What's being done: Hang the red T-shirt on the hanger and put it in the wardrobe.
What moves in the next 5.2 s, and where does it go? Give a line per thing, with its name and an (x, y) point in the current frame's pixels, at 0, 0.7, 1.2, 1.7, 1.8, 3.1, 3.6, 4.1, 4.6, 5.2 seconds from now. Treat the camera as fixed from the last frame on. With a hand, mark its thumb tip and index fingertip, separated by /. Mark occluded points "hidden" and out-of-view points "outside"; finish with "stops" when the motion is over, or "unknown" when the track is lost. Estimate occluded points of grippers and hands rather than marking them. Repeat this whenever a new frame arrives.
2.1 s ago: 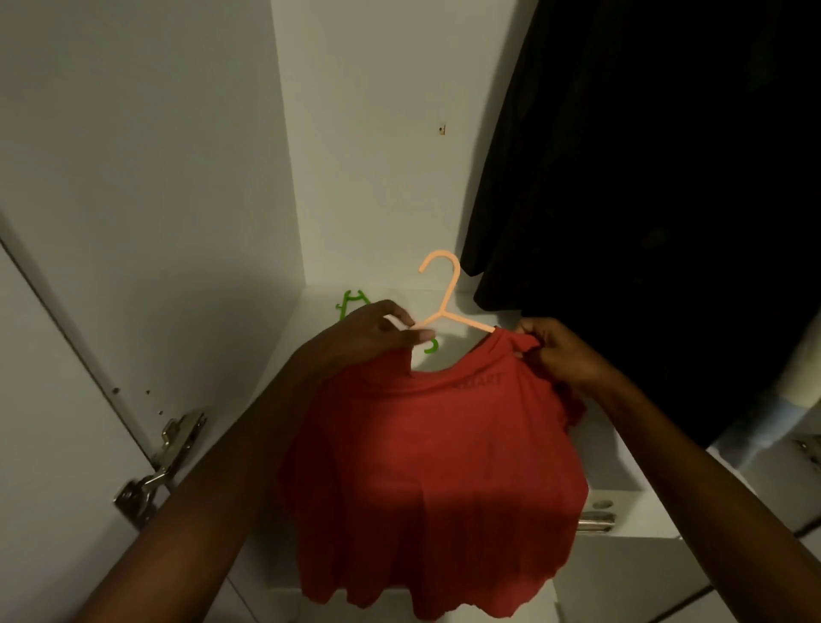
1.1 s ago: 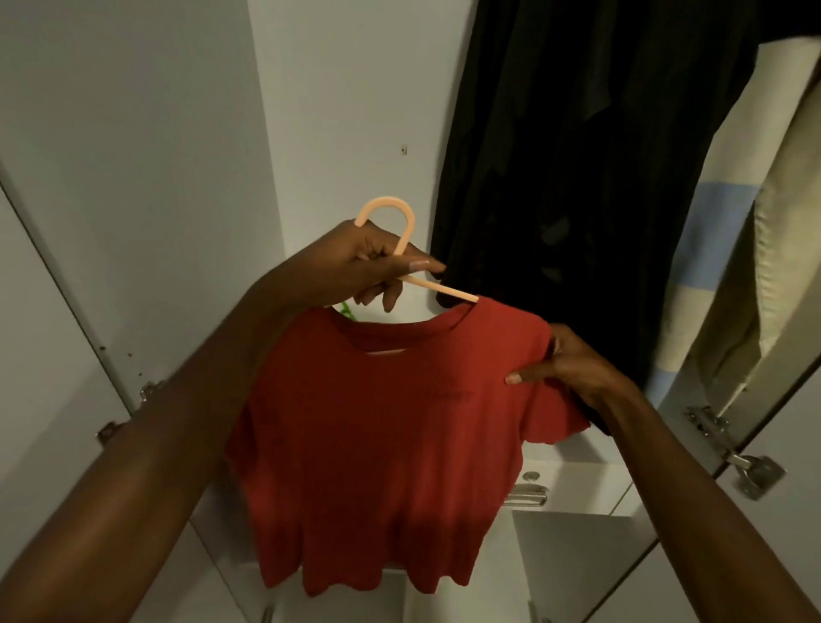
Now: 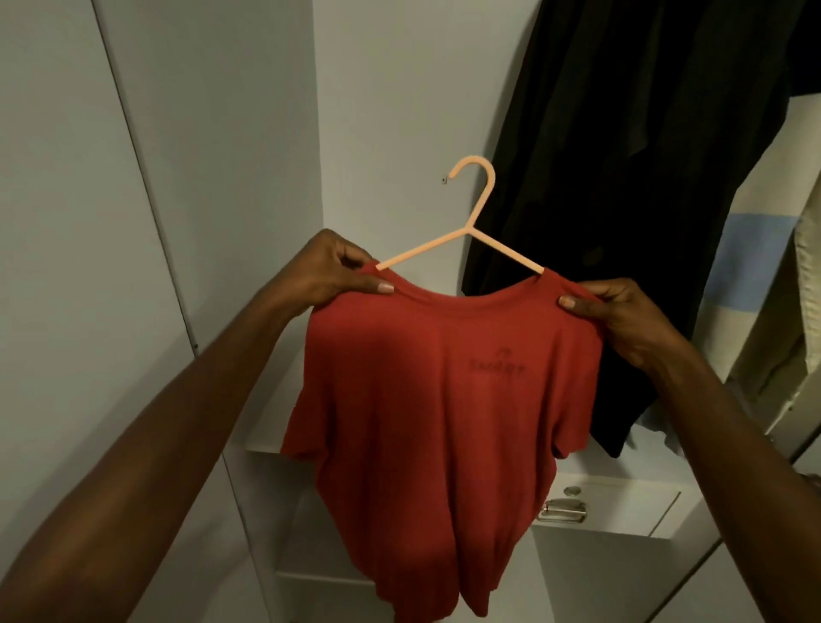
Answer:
red T-shirt: (443, 424) (455, 403) (483, 300) (551, 167) (565, 132) (619, 64) (630, 58) (635, 67) (638, 76) (624, 86)
peach plastic hanger: (468, 229) (476, 205) (518, 51) outside outside outside outside outside outside outside
left hand: (394, 291)/(392, 282) (376, 256)/(368, 259) (396, 142)/(387, 143) outside outside outside outside outside outside outside
right hand: (564, 304)/(554, 292) (576, 272)/(576, 294) (657, 104)/(634, 143) outside outside outside outside outside outside outside

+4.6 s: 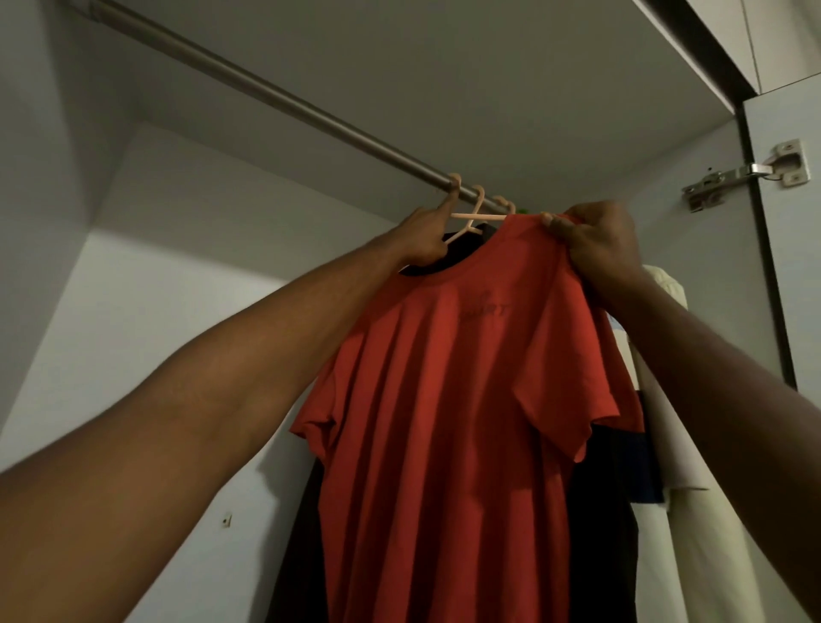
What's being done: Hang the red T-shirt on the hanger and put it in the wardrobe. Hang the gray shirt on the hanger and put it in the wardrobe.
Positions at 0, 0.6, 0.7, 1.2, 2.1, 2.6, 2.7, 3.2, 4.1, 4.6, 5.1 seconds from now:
red T-shirt: (459, 430) (470, 452) (474, 455) (521, 491) (407, 499) (428, 519) (430, 520) outside outside outside hidden
left hand: (438, 248)/(456, 177) (425, 265)/(411, 218) (420, 276)/(405, 231) (362, 388)/(336, 408) (329, 420)/(307, 457) (307, 531)/(311, 500) (290, 516)/(288, 504) (260, 579)/(267, 577) outside unknown
right hand: (545, 214)/(556, 241) (549, 222)/(565, 220) (543, 236)/(566, 224) (512, 282)/(528, 275) (486, 522)/(512, 498) (567, 616)/(560, 621) outside outside outside unknown

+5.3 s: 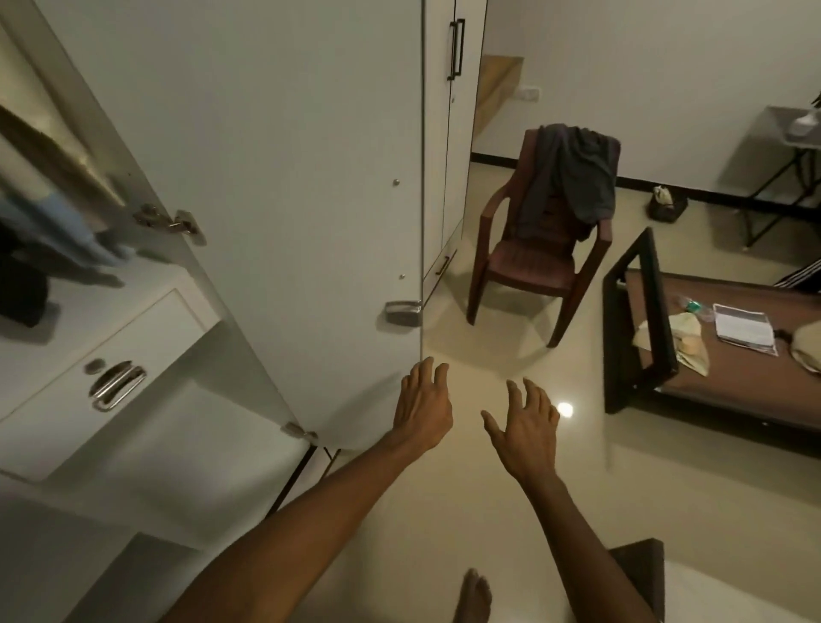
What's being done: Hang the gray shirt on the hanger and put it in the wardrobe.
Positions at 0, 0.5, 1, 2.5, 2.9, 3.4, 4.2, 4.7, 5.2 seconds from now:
gray hooded shirt: (576, 173) (576, 173) (576, 173) (576, 173) (570, 170) (572, 182) (594, 148) (614, 123) (582, 119)
left hand: (448, 395)/(447, 363) (518, 321)/(512, 296) (539, 257)/(529, 238) (566, 149)/(552, 140) (562, 131)/(548, 129) (559, 133)/(551, 131) (582, 91)/(584, 102) (611, 71)/(611, 76) (567, 79)/(569, 80)
right hand: (491, 408)/(513, 385) (557, 329)/(568, 312) (579, 259)/(594, 245) (587, 152)/(603, 146) (575, 142)/(588, 134) (594, 133)/(594, 131) (636, 84)/(632, 80) (667, 41)/(665, 36) (619, 23)/(615, 18)

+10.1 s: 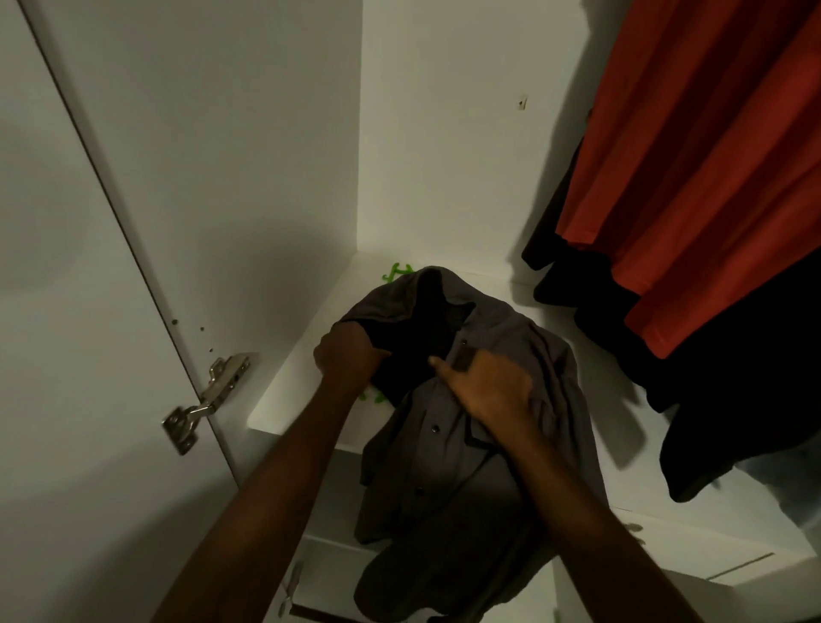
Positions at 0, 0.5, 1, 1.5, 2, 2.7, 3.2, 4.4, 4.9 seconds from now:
gray hooded shirt: (475, 443) (481, 446) (502, 443) (490, 452) (491, 459) (493, 433) (495, 455) (501, 439) (499, 437)
green plastic hanger: (395, 274) (395, 274) (395, 274) (395, 274) (381, 332) (391, 290) (428, 244) (577, 207) (562, 206)
left hand: (393, 351)/(353, 336) (380, 294)/(361, 272) (420, 207)/(432, 196) (399, 321)/(381, 304) (379, 345)/(356, 334) (363, 309)/(356, 328) (383, 277)/(381, 307) (491, 317)/(475, 332) (520, 338)/(537, 339)
right hand: (434, 356)/(464, 378) (501, 375)/(507, 400) (532, 375)/(526, 379) (490, 368)/(510, 400) (507, 370)/(517, 380) (492, 359)/(504, 353) (493, 333)/(499, 342) (644, 176)/(631, 195) unknown

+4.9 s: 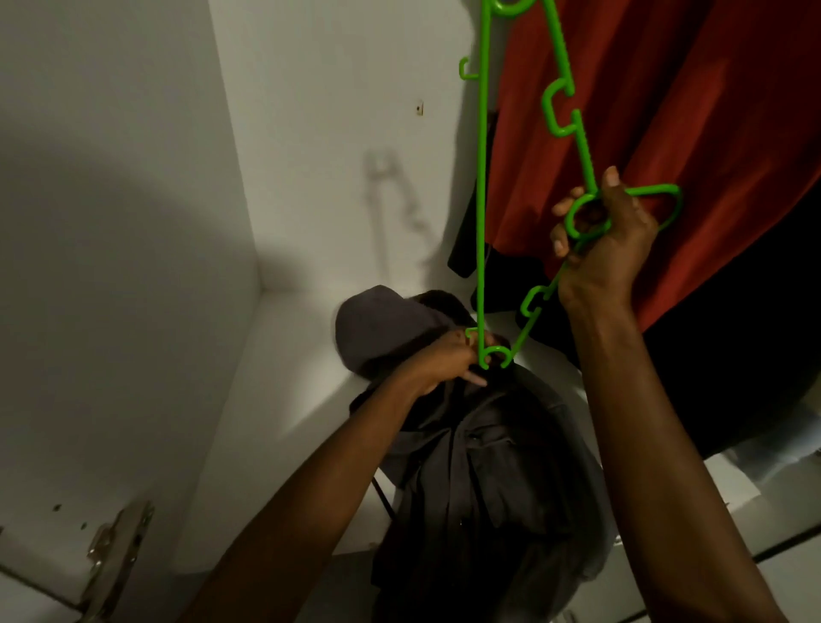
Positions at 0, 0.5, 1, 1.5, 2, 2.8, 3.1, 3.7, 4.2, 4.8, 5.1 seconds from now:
gray hooded shirt: (481, 475) (473, 482) (467, 478) (450, 474) (450, 473) outside outside outside outside outside outside
green plastic hanger: (499, 222) (481, 221) (423, 258) (416, 261) (475, 249) (631, 349) (769, 443) (697, 454) (620, 517) (610, 577) (675, 540)
left hand: (475, 361)/(494, 360) (380, 345)/(372, 334) (358, 354)/(346, 358) (357, 240)/(359, 261) (436, 170)/(444, 199) (540, 213)/(532, 270) (527, 186)/(500, 262) (571, 158)/(549, 222) (535, 193)/(514, 252) (534, 179)/(518, 228) (504, 204)/(493, 269)

